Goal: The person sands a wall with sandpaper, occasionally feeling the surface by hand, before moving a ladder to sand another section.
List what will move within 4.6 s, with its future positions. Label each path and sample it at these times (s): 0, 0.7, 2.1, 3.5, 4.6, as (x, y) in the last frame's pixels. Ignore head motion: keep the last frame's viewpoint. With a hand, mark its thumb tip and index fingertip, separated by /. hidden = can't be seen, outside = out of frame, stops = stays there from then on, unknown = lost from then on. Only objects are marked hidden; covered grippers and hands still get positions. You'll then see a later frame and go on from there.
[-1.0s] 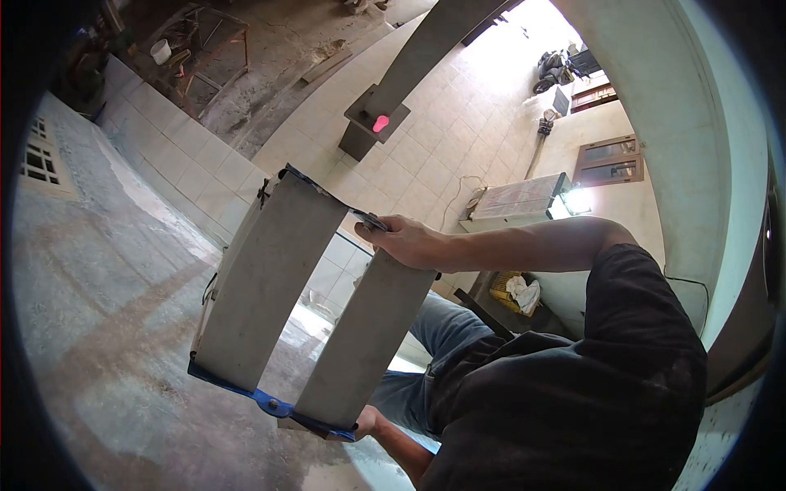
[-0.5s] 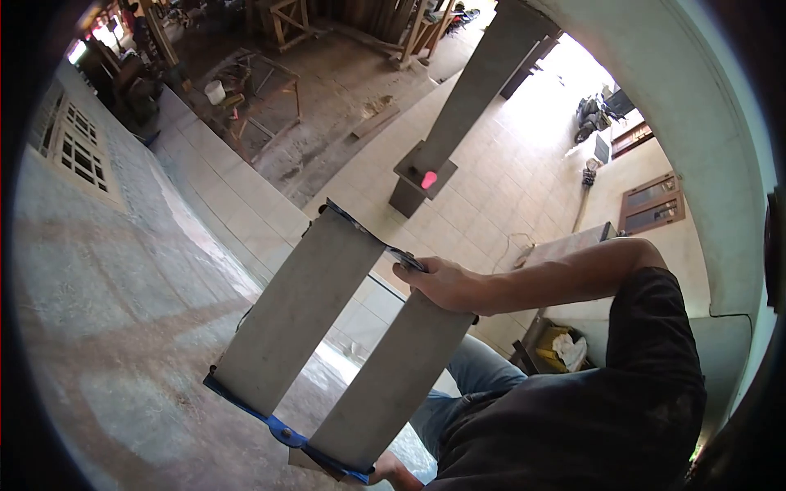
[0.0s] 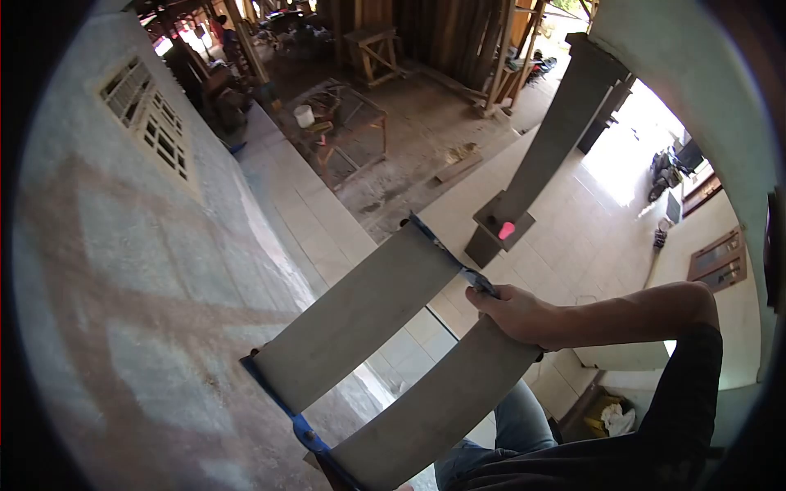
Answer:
sheet of sandpaper: (324, 470) (335, 449) (325, 479) outside hidden
left hand: (386, 451)/(355, 448) (389, 471)/(359, 465) (364, 490)/(333, 480) outside unknown
right hand: (469, 289)/(474, 317) (468, 286)/(488, 311) (472, 291)/(488, 308) unknown

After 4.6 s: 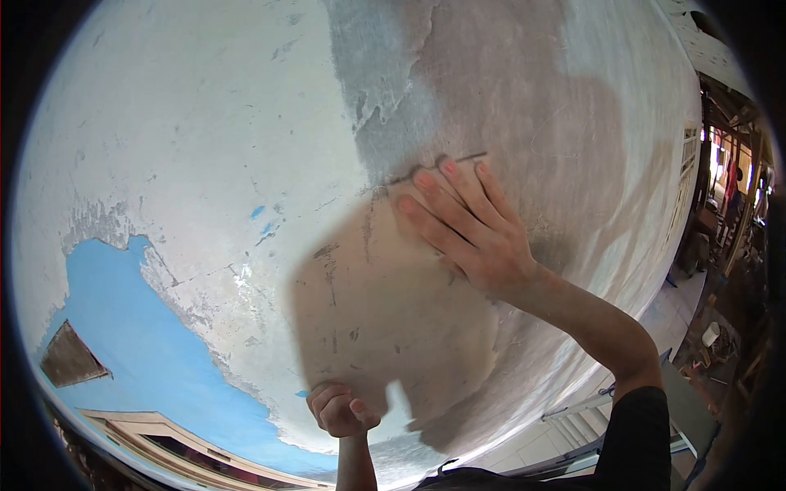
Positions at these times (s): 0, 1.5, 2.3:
sheet of sandpaper: (440, 203) (424, 246) (429, 247)
right hand: (434, 237)/(416, 195) (409, 271)/(390, 235) (420, 264)/(396, 230)

